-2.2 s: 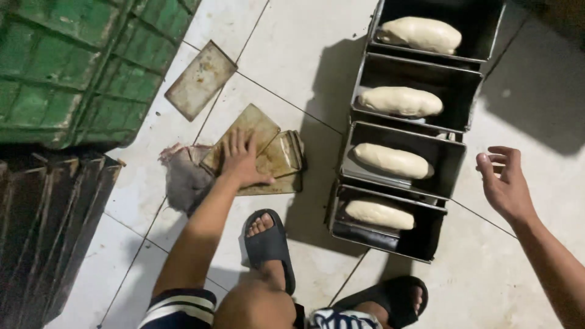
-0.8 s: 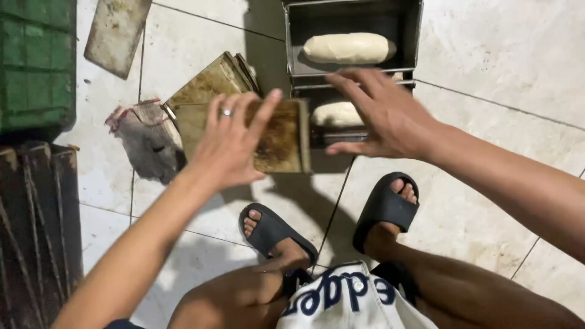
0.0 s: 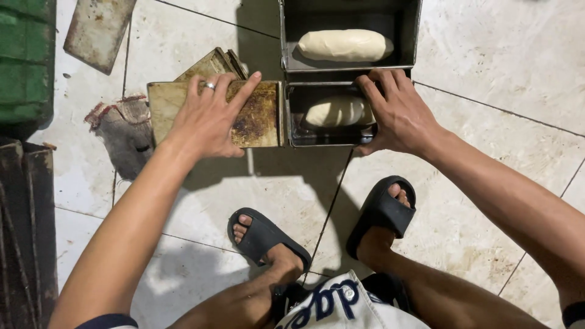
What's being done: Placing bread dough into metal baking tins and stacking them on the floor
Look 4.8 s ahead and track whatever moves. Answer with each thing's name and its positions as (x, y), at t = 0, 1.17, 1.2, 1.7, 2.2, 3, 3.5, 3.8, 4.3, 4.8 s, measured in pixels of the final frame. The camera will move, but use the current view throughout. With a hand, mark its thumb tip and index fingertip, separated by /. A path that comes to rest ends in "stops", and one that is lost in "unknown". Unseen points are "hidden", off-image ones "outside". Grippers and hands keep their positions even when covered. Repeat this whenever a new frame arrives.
metal tin lid with dark brown stain: (216, 114) (331, 111) (329, 113) (331, 138) stops
stained metal tin lid with dented end: (205, 70) (205, 70) (205, 70) (191, 116) (162, 140) (176, 114) (225, 79) (177, 66) (186, 65) (224, 64)
strip of four baking tins with dough: (350, 18) (350, 18) (350, 18) (350, 18) (350, 18) (350, 18) (350, 18) (320, 10) (321, 13) (322, 16)
left hand: (238, 153)/(256, 71) (283, 82)/(251, 67) (274, 82)/(247, 66) (197, 147)/(167, 89) (177, 164)/(125, 130) (147, 107)/(190, 119) (260, 139)/(262, 19) (206, 117)/(206, 10) (209, 116)/(222, 17) (235, 107)/(258, 20)
right hand: (357, 153)/(359, 77) (402, 100)/(379, 81) (403, 101)/(379, 83) (392, 77)/(411, 26) (285, 125)/(279, 65) (236, 146)/(217, 126) (289, 74)/(323, 72) (318, 82)/outside (339, 102)/(333, 13) (338, 100)/(335, 9)

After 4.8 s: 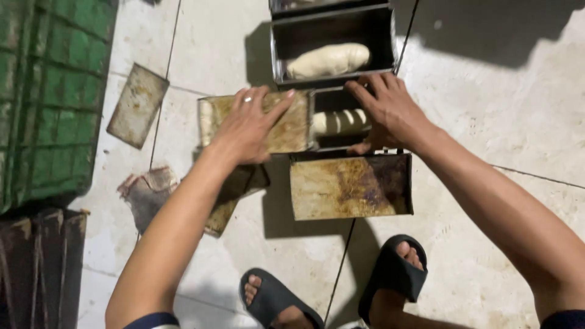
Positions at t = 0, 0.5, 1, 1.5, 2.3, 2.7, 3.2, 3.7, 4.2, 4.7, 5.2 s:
stained metal tin lid with dented end: (256, 122) (235, 119) (231, 119) (227, 118) (224, 125) (229, 129) (227, 132) (207, 145) (286, 138) (295, 147) (293, 187)
mottled brown metal tin lid: (227, 199) (227, 199) (227, 199) (227, 199) (227, 199) (227, 199) (227, 199) (227, 199) (227, 199) (227, 199) (206, 176)
strip of four baking tins with dough: (335, 82) (336, 76) (334, 80) (335, 78) (336, 78) (332, 83) (337, 87) (323, 91) (318, 104) (289, 104) (216, 154)
left hand: (263, 156)/(286, 90) (249, 159)/(269, 92) (237, 153)/(266, 94) (243, 155)/(270, 97) (248, 165)/(267, 100) (255, 165)/(271, 105) (261, 166)/(278, 105) (217, 120)/(151, 71) (220, 94)/(214, 91) (237, 87)/(235, 84) (240, 189)/(214, 143)
right hand: (352, 150)/(347, 81) (353, 149)/(347, 80) (351, 151)/(347, 83) (350, 151)/(345, 83) (349, 152)/(347, 78) (296, 122)/(317, 89) (290, 96)/(309, 94) (327, 92)/(345, 67) (409, 77)/(377, 90) (394, 75)/(370, 85) (410, 80)/(424, 46)

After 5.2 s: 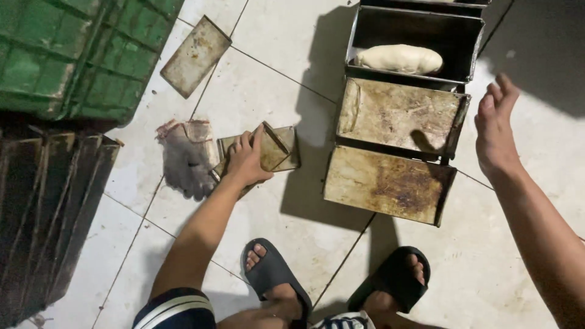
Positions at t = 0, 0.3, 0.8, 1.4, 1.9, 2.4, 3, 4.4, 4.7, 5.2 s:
mottled brown metal tin lid: (251, 154) (248, 127) (303, 105) (282, 80) (292, 80) (309, 83) (302, 84) (386, 94) (389, 98) (389, 98)
tarnished metal tin lid: (283, 151) (283, 151) (283, 151) (283, 151) (283, 151) (283, 151) (283, 151) (283, 151) (283, 151) (221, 172)
strip of four baking tins with dough: (409, 80) (409, 80) (409, 80) (410, 123) (409, 122) (419, 119) (422, 102) (384, 119) (381, 137) (381, 137)
left hand: (269, 178)/(258, 128) (253, 116)/(203, 101) (307, 154)/(312, 47) (272, 128)/(305, 56) (282, 126)/(320, 58) (305, 131)/(337, 52) (279, 61)/(267, 67) (352, 54)/(323, 51) (299, 141)/(272, 94) (256, 176)/(219, 141)
right hand: (484, 99)/(494, 76) (325, 170)/(340, 110) (341, 112)/(344, 119) (389, 134)/(402, 69) (390, 143)/(400, 73) (390, 142)/(406, 65) (445, 71)/(455, 70) (442, 68)/(445, 83) (463, 63)/(470, 65) (344, 181)/(367, 134)

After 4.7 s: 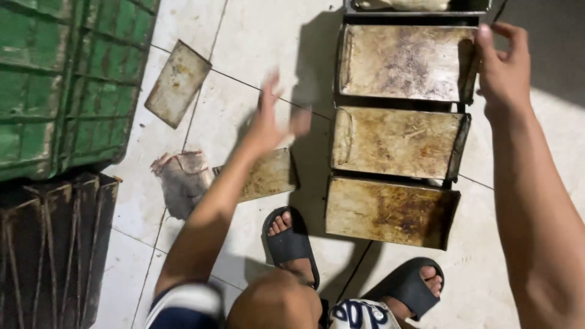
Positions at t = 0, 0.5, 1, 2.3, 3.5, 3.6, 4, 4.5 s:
tarnished metal tin lid: (261, 175) (237, 157) (327, 124) outside outside outside outside outside
strip of four baking tins with dough: (404, 103) (404, 103) (404, 103) (405, 109) (411, 99) (411, 98) (418, 98) (433, 86)
left hand: (306, 124)/(274, 73) (262, 163)/(220, 127) (320, 155)/(259, 78) (257, 52)/outside (276, 60)/outside (276, 58)/outside (286, 65)/outside (306, 63)/outside
right hand: (484, 28)/(491, 30) (359, 166)/(383, 114) (361, 112)/(355, 91) (390, 55)/outside (391, 57)/outside (391, 58)/outside (389, 60)/outside (390, 52)/outside

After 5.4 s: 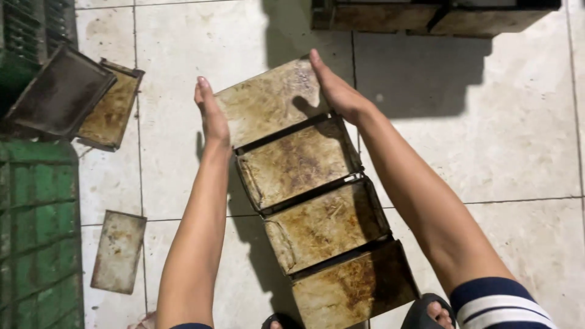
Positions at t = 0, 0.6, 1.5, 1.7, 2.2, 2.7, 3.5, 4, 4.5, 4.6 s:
tarnished metal tin lid: (270, 102) (271, 97) (169, 65) stops
strip of four baking tins with dough: (312, 196) (306, 197) (210, 187) stops
strip of four baking tins with dough: hidden hidden hidden hidden hidden hidden hidden (544, 197) (480, 221) (493, 238)
strip of four baking tins with dough: hidden hidden hidden hidden hidden hidden hidden outside (576, 257) outside
left hand: (201, 86)/(199, 86) (214, 61)/(193, 69) outside/(550, 246) outside/(581, 198) (539, 260)/(508, 242) (482, 264)/(461, 234) (493, 295)/(483, 254) (430, 279)/(420, 256) (497, 293)/(454, 261) (518, 308)/(470, 269)
right hand: (314, 59)/(307, 58) (320, 48)/(326, 61) outside outside outside outside outside (566, 201)/(535, 188) (504, 162)/(480, 156) (502, 160)/(479, 156)

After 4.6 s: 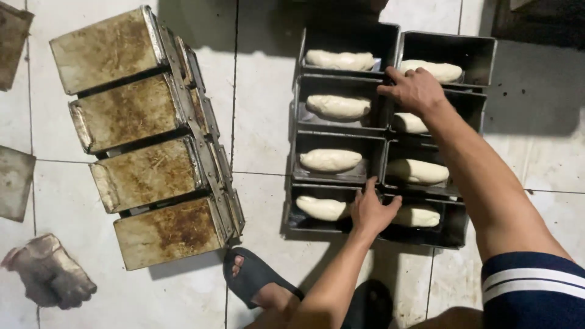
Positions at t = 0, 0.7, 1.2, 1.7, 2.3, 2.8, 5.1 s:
strip of four baking tins with dough: (341, 131) (350, 135) (339, 124) (341, 119) (307, 131) (161, 114) (85, 147)
strip of four baking tins with dough: (437, 142) (422, 118) (422, 118) (422, 118) (422, 118) (422, 118) hidden
left hand: (398, 200)/(374, 181) (309, 151)/(303, 127) (298, 146)/(290, 131) (296, 142)/(294, 134) (250, 149)/(251, 143) (104, 178)/(94, 163) unknown
right hand: (398, 92)/(382, 92) (370, 165)/(377, 148) (379, 130)/(386, 123) (383, 124)/(389, 120) (366, 130)/(375, 126) (237, 112)/(249, 104) unknown

